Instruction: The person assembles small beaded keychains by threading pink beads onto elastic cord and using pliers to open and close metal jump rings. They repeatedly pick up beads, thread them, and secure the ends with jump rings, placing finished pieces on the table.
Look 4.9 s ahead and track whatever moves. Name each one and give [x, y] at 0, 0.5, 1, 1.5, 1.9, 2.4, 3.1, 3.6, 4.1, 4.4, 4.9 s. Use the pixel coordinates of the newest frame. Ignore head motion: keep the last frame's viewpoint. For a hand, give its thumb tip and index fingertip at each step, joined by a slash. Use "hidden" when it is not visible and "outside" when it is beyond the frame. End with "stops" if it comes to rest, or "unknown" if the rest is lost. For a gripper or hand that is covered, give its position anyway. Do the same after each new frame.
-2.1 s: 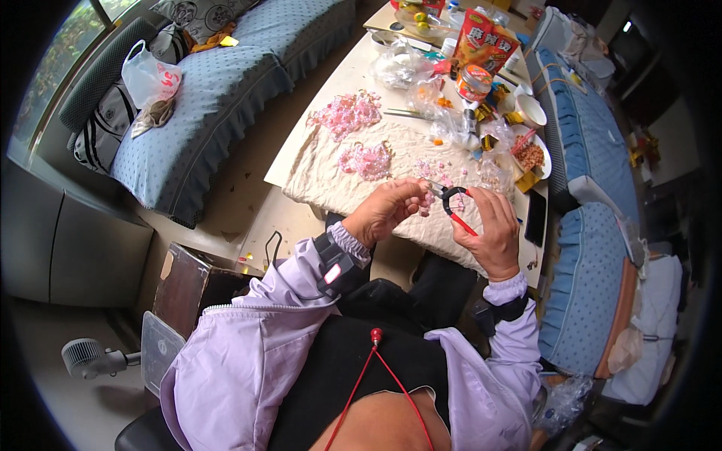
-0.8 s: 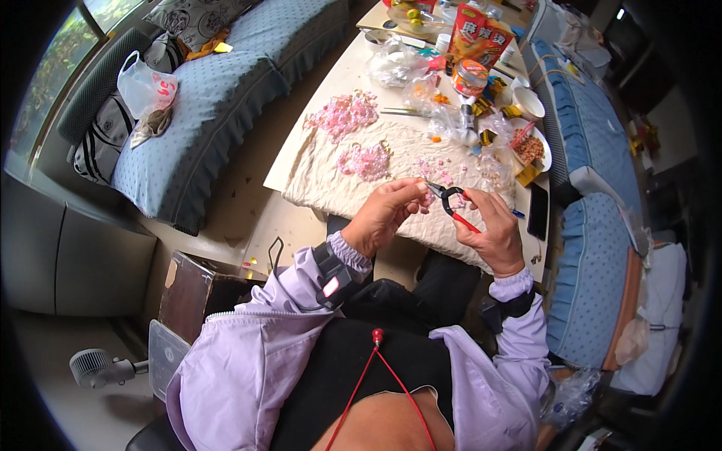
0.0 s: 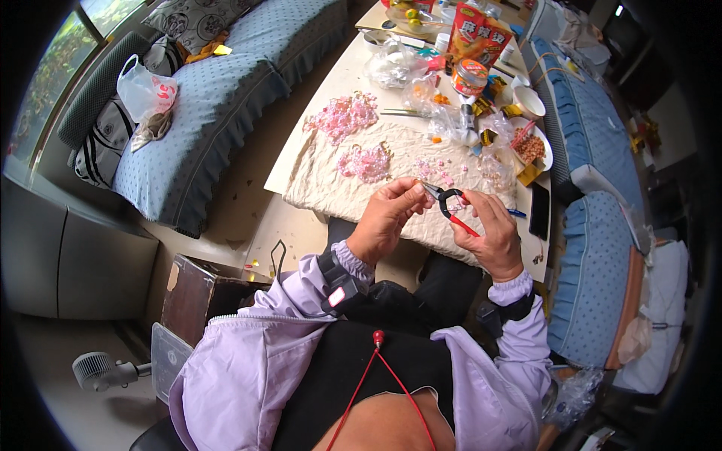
red-handled pliers: [447, 201] [466, 198] [480, 224] [480, 224] [480, 223] [488, 216] stops
pink beaded keychain: [425, 197] [422, 195] [392, 160] [360, 126] [356, 122] [393, 142] [422, 156] [408, 149] [388, 126] [371, 101] [371, 106]
left hand: [419, 187]/[426, 188] [418, 181]/[425, 189] [398, 145]/[399, 145] [360, 113]/[360, 114] [358, 107]/[361, 110] [398, 127]/[405, 125] [424, 167]/[427, 133] [399, 166]/[402, 141] [352, 182]/[353, 170] [348, 190]/[350, 182] [346, 188]/[350, 181]
right hand: [461, 224]/[469, 192] [470, 221]/[482, 193] [478, 236]/[492, 220] [476, 237]/[492, 220] [477, 237]/[492, 220] [477, 185]/[478, 174] [431, 141]/[433, 141] [421, 132]/[423, 130] [397, 114]/[400, 115] [382, 93]/[380, 91] [388, 150]/[384, 143]

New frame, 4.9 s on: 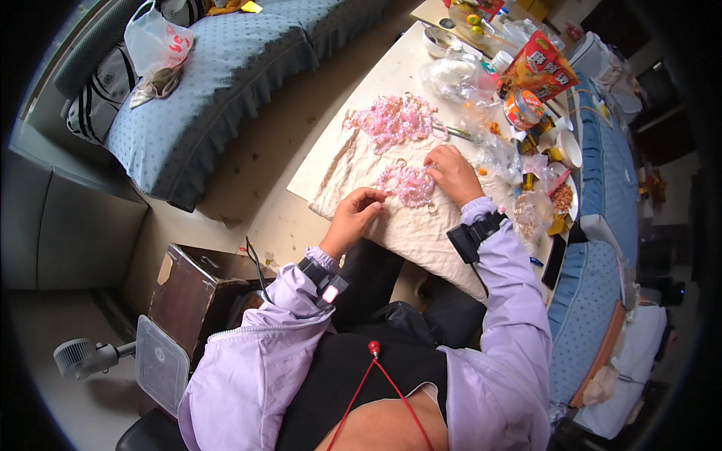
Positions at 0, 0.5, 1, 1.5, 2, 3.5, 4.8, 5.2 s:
pink beaded keychain: [425, 177] [420, 261] [426, 254] [420, 251] [423, 244] [439, 236] [448, 237] [451, 235]
left hand: [379, 204]/[384, 196] [429, 229]/[437, 238] [426, 244]/[431, 237] [429, 237]/[430, 228] [429, 239]/[430, 225] [448, 228]/[447, 221] [455, 234]/[455, 230] [459, 233]/[458, 227]
right hand: [432, 171]/[429, 162] [437, 254]/[435, 245] [493, 249]/[493, 243] [474, 240]/[475, 234] [453, 229]/[456, 226] [456, 233]/[453, 231] [459, 235]/[459, 235] [465, 232]/[462, 229]

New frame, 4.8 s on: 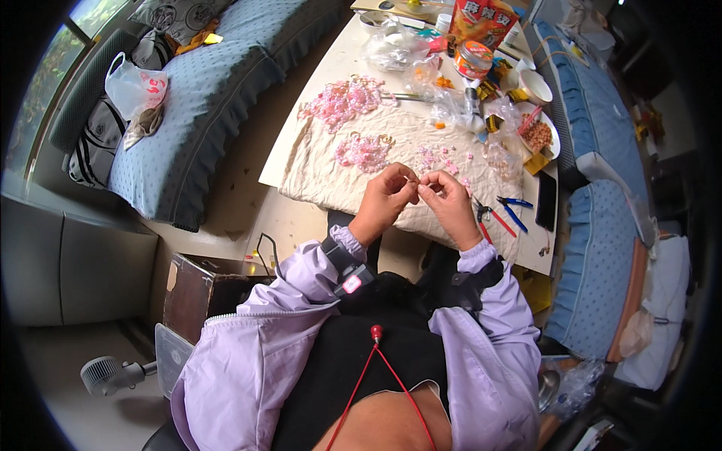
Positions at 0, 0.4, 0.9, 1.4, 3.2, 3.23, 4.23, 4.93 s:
pink beaded keychain: [411, 191] [413, 187] [413, 184] [405, 185] [416, 184] [416, 184] [418, 170] [427, 161]
small pink bead charm: hidden hidden [468, 193] [467, 196] [433, 182] [433, 182] [440, 174] hidden
left hand: [416, 186]/[415, 182] [420, 183]/[417, 178] [417, 179]/[413, 173] [411, 169]/[405, 166] [418, 170]/[411, 166] [418, 170]/[411, 166] [422, 152]/[417, 147] [429, 141]/[420, 134]
right hand: [421, 186]/[422, 187] [426, 182]/[423, 179] [428, 182]/[423, 178] [468, 197]/[470, 193] [437, 178]/[429, 172] [436, 178]/[429, 173] [441, 164]/[433, 158] [435, 139]/[442, 137]

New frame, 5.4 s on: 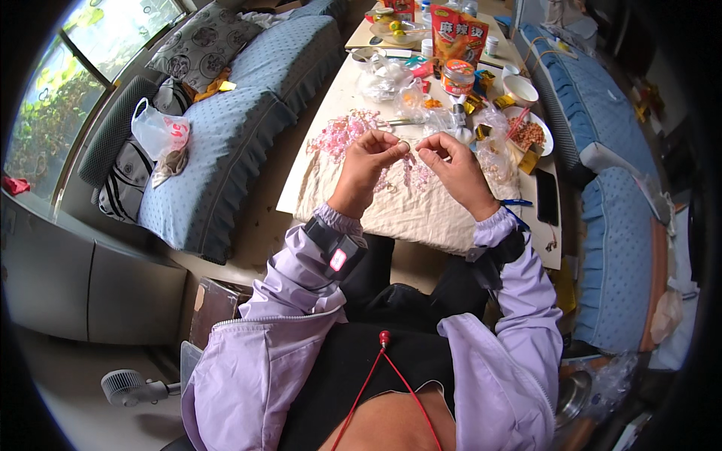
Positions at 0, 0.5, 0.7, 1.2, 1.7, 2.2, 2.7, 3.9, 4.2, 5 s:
pink beaded keychain: [407, 166] [406, 173] [407, 172] [409, 178] [411, 177] [413, 184] [422, 184] [420, 191] [421, 198] [423, 215]
left hand: [403, 146]/[397, 142] [402, 153]/[396, 150] [402, 154]/[395, 150] [405, 160]/[396, 155] [407, 162]/[399, 160] [412, 176]/[412, 174] [416, 179]/[415, 180] [418, 187]/[412, 187] [419, 187]/[424, 186] [422, 202]/[426, 203]
right hand: [422, 151]/[422, 150] [412, 160]/[412, 158] [414, 160]/[416, 158] [414, 160]/[415, 163] [412, 162]/[417, 163] [416, 167]/[417, 175] [418, 169]/[421, 175] [427, 184]/[433, 179] [429, 184]/[435, 177] [465, 201]/[472, 185]

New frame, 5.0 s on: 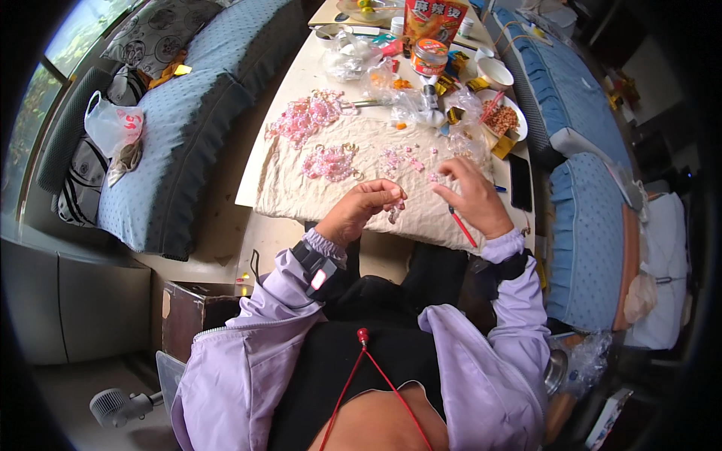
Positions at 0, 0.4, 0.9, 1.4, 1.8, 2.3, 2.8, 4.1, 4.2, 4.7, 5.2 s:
red-handled pliers: [458, 220] [456, 204] [452, 200] [419, 204] [420, 206] [421, 205] [420, 209] [453, 198] [452, 198] [459, 206] [459, 206]
pink beaded keychain: [395, 206] [395, 206] [397, 205] [393, 208] [390, 210] [389, 208] [388, 211] [390, 194] [383, 190] [382, 176] [387, 172]
left hand: [394, 193]/[398, 194] [393, 192]/[399, 195] [397, 197]/[403, 199] [394, 199]/[400, 200] [394, 201]/[397, 202] [394, 202]/[397, 203] [393, 208]/[396, 206] [391, 183]/[399, 186] [388, 178]/[393, 181] [382, 158]/[380, 158] [387, 154]/[384, 152]
right hand: [440, 191]/[448, 174] [459, 233]/[477, 203] [468, 229]/[473, 196] [452, 227]/[447, 187] [452, 230]/[447, 190] [448, 233]/[447, 190] [449, 236]/[446, 194] [455, 213]/[468, 192] [455, 214]/[468, 192] [440, 188]/[441, 173] [391, 179]/[398, 159]

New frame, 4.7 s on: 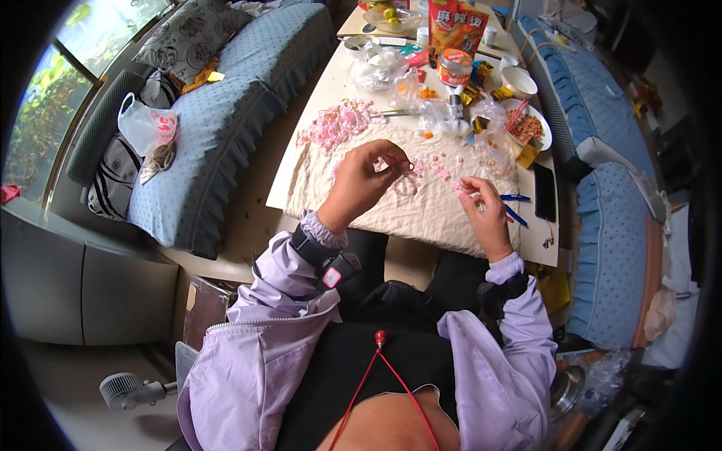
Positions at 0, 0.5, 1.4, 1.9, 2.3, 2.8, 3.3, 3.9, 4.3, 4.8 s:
pink beaded keychain: [406, 182] [411, 178] [415, 176] [415, 176] [415, 177] [419, 179] [415, 168] [415, 169] [426, 163] [417, 176]
left hand: [406, 164]/[405, 164] [410, 161]/[408, 159] [415, 160]/[411, 161] [416, 158]/[412, 159] [412, 157]/[411, 157] [418, 165]/[420, 159] [430, 188]/[423, 163] [418, 191]/[421, 163] [410, 187]/[413, 160] [413, 157]/[417, 155]
right hand: [463, 196]/[465, 181] [415, 185]/[422, 166] [427, 167]/[421, 168] [432, 160]/[429, 153] [432, 169]/[426, 165] [430, 156]/[430, 159] [438, 148]/[435, 148] [441, 140]/[439, 142] [441, 140]/[438, 141] [429, 149]/[427, 150]

